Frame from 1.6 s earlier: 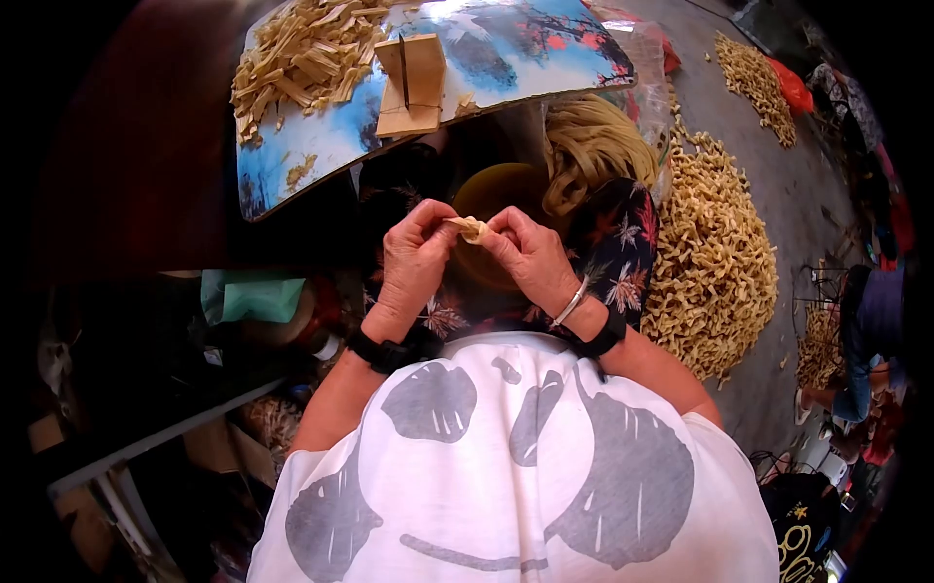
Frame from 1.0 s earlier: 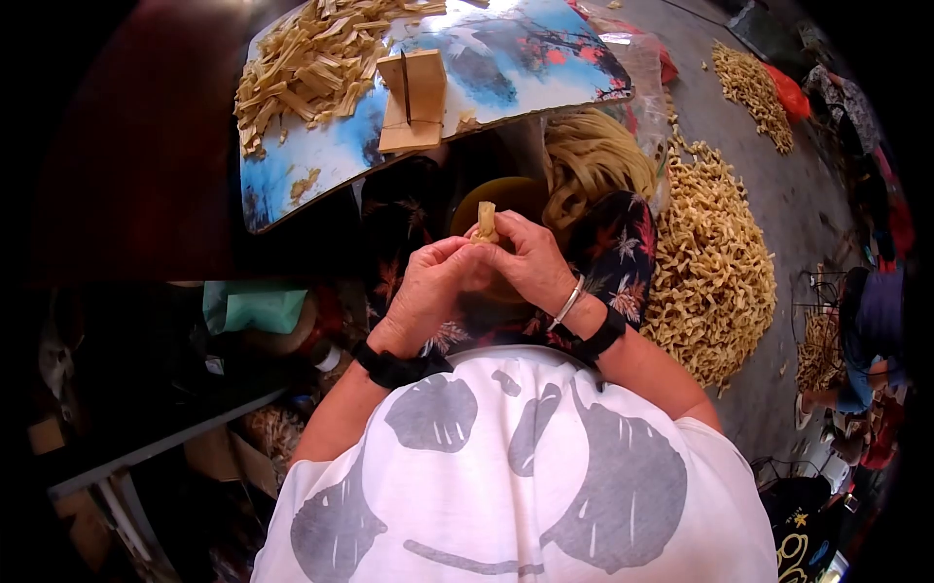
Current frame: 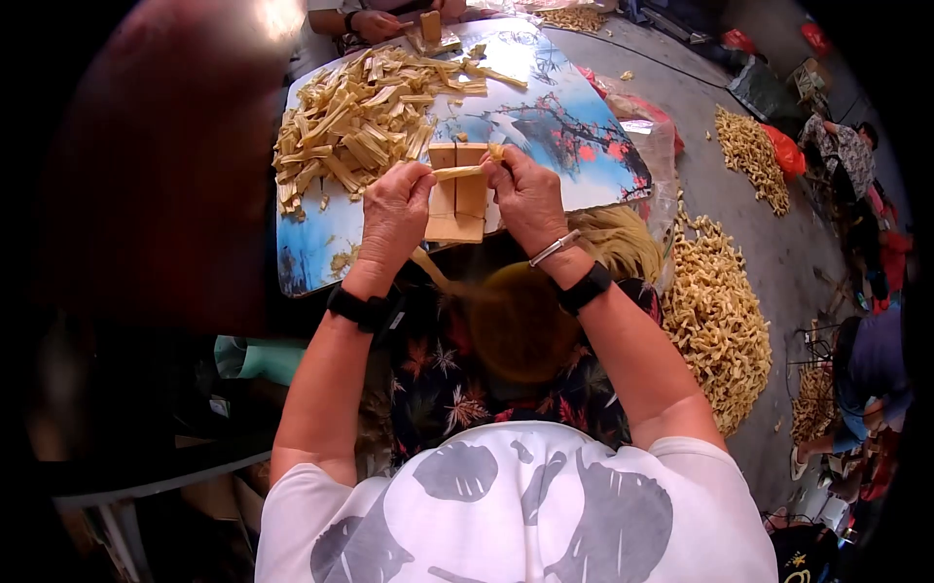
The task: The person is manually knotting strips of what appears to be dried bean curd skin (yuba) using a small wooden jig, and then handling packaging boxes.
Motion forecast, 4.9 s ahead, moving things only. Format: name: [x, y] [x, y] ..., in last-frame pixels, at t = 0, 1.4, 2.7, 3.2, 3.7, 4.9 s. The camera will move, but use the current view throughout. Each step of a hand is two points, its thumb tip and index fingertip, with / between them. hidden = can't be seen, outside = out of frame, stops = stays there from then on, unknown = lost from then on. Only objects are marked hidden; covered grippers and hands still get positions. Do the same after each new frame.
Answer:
long yuba strip: [452, 173] [515, 362] [520, 327] [507, 322] [517, 331] [444, 273]
wooden jig with blade: [457, 192] [457, 192] [457, 192] [457, 192] [457, 192] [472, 208]
left hand: [431, 176]/[428, 174] [517, 339]/[526, 344] [515, 338]/[513, 334] [511, 332]/[516, 316] [509, 343]/[514, 346] [441, 189]/[442, 197]
right hand: [488, 162]/[492, 165] [521, 368]/[521, 363] [526, 330]/[514, 333] [521, 342]/[527, 336] [518, 319]/[515, 319] [495, 189]/[496, 186]

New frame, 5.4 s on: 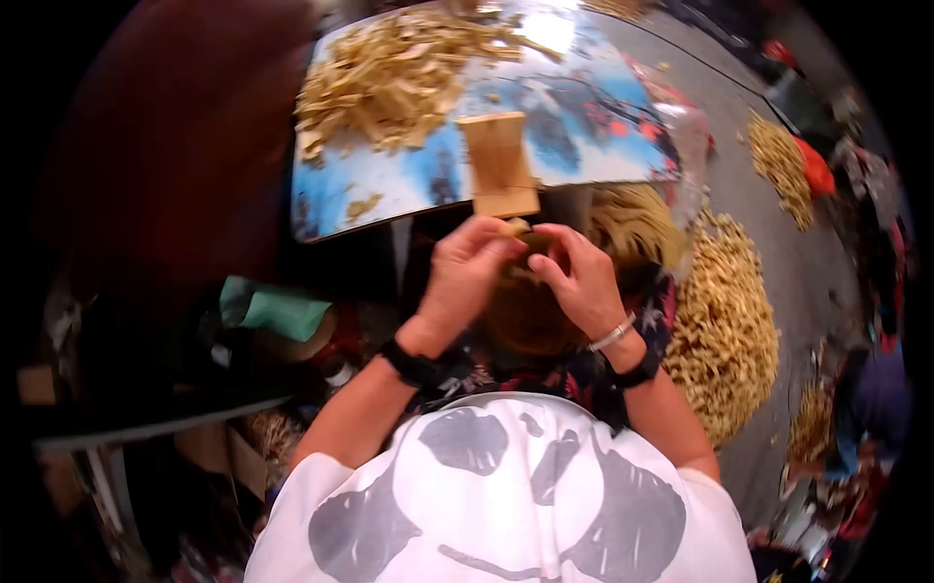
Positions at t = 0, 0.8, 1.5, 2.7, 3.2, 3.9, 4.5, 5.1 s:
long yuba strip: [515, 227] [525, 321] hidden [476, 280] [521, 290] [536, 294] [491, 137] [490, 188]
left hand: [510, 239]/[518, 235] [529, 316]/[530, 302] [505, 316]/[506, 308] [479, 288]/[488, 277] [512, 295]/[518, 285] [526, 297]/[528, 301] [477, 134]/[474, 136] [486, 201]/[492, 194]
right hand: [535, 256]/[542, 235] [518, 321]/[515, 318] [508, 298]/[500, 290] [490, 298]/[494, 296] [528, 275]/[523, 275] [540, 283]/[543, 285] [523, 131]/[526, 129] [529, 246]/[535, 215]

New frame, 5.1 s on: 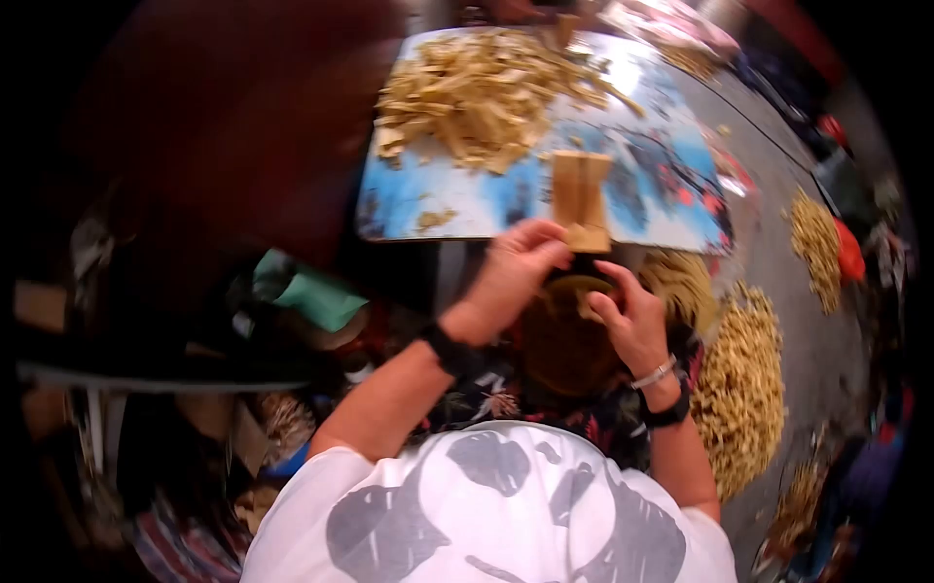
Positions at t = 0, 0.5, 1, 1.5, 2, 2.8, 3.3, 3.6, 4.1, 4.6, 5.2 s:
long yuba strip: [569, 233] [536, 358] [519, 361] hidden hidden [558, 329] [575, 325] [600, 323] [602, 322] [593, 328] [582, 198]
left hand: [563, 245]/[570, 239] [524, 326]/[531, 354] [520, 341]/[515, 351] [539, 357]/[536, 351] [562, 344]/[558, 342] [540, 325]/[537, 323] [578, 339]/[586, 337] [591, 341]/[590, 321] [585, 330]/[587, 328] [580, 336]/[579, 340] [564, 197]/[557, 201]
right hand: [592, 295]/[601, 267] [541, 347]/[540, 348] [497, 381]/[490, 369] [547, 331]/[538, 316] [563, 335]/[546, 320] [575, 337]/[567, 339] [583, 328]/[576, 317] [615, 309]/[603, 315] [617, 308]/[603, 310] [604, 311]/[604, 316] [615, 189]/[612, 197]

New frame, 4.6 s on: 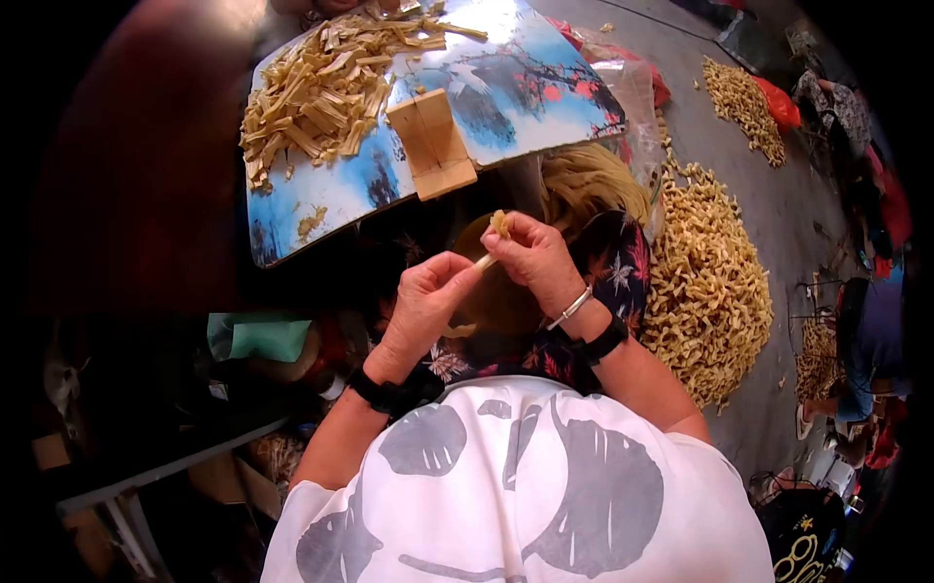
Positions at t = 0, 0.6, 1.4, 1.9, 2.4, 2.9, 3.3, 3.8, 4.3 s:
long yuba strip: [485, 261] [424, 140] [402, 154] [430, 301] [406, 306] [400, 318] [414, 318] [412, 331] [320, 413]
flattened green and white carton: [249, 497] [249, 497] [249, 497] [249, 497] [250, 495] [236, 507] [237, 512] [256, 498] [257, 519]
left hand: [475, 274]/[477, 278] [406, 148]/[403, 155] [409, 161]/[408, 168] [394, 333]/[397, 316] [272, 485]/[274, 480] [238, 520]/[233, 514] [246, 520]/[242, 513] [316, 485]/[312, 477] [316, 506]/[319, 497]
right hand: [489, 239]/[492, 244] [450, 116]/[455, 125] [501, 208]/[499, 210] [430, 270]/[418, 266] [394, 321]/[390, 320] [392, 331]/[389, 334] [408, 332]/[405, 336] [409, 346]/[406, 350] [322, 424]/[327, 429]

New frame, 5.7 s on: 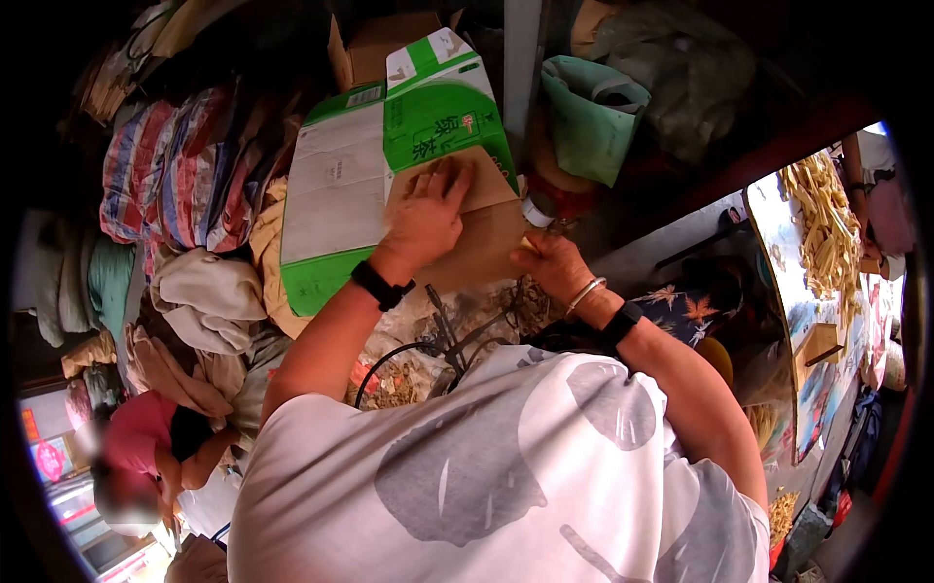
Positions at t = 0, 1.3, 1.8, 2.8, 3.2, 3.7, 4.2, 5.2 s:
long yuba strip: [528, 245] [535, 252] [550, 294] [548, 274] [624, 291] [599, 307] [623, 334] [644, 333]
flattened green and white carton: [387, 168] [395, 170] [383, 182] [376, 181] [348, 178] [336, 202] [376, 223] [431, 219]
left hand: [451, 208]/[465, 167] [447, 234]/[439, 176] [442, 288]/[459, 267] [390, 262]/[407, 232] [409, 267]/[421, 234] [430, 272]/[442, 242] [444, 270]/[456, 255] [468, 264]/[518, 249]
right hand: [511, 257]/[515, 246] [513, 211]/[501, 235] [515, 234]/[510, 244] [522, 252]/[517, 248] [468, 292]/[476, 252] [468, 301]/[469, 294] [493, 294]/[491, 284] [534, 292]/[533, 289]

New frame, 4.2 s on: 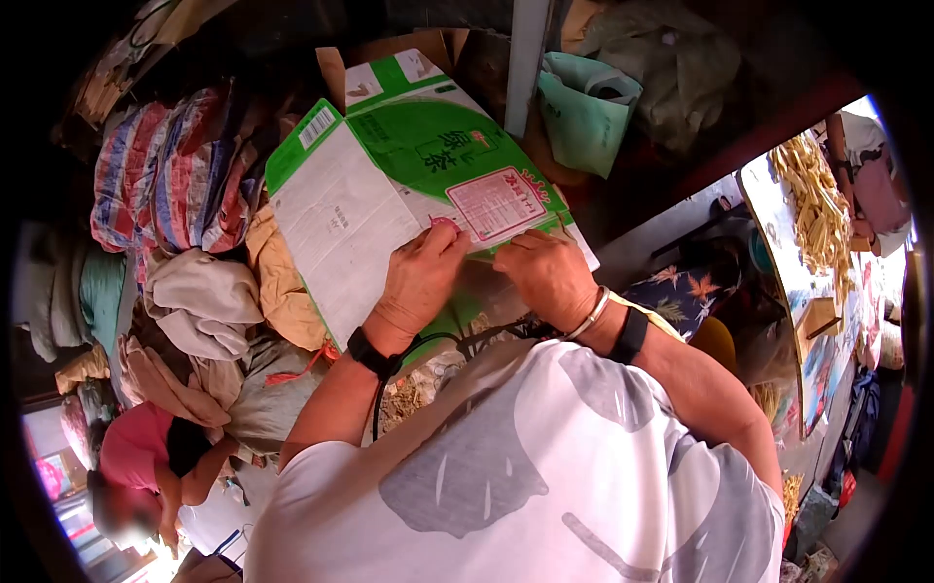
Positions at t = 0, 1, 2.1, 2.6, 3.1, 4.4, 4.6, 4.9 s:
long yuba strip: [636, 309] [654, 310] [674, 335] [631, 223] [687, 206] [726, 233] [733, 237] [760, 268]
flattened green and white carton: [401, 189] [446, 190] [469, 201] [480, 197] [472, 193] [356, 92] [382, 91] [456, 118]
brown cardboard piece: hidden hidden [546, 241] [593, 215] [631, 197] [674, 220] [683, 219] [729, 239]
left hand: [454, 254]/[467, 238] [477, 249]/[526, 233] [489, 237]/[507, 216] [479, 241]/[522, 207] [467, 240]/[513, 210] [328, 121]/[354, 92] [386, 134]/[385, 114] [548, 221]/[558, 218]
right hand: [506, 276]/[503, 266] [544, 274]/[543, 271] [561, 246]/[552, 246] [620, 220]/[613, 219] [678, 195]/[675, 195] [714, 220]/[708, 224] [723, 221]/[716, 226] [752, 251]/[749, 250]

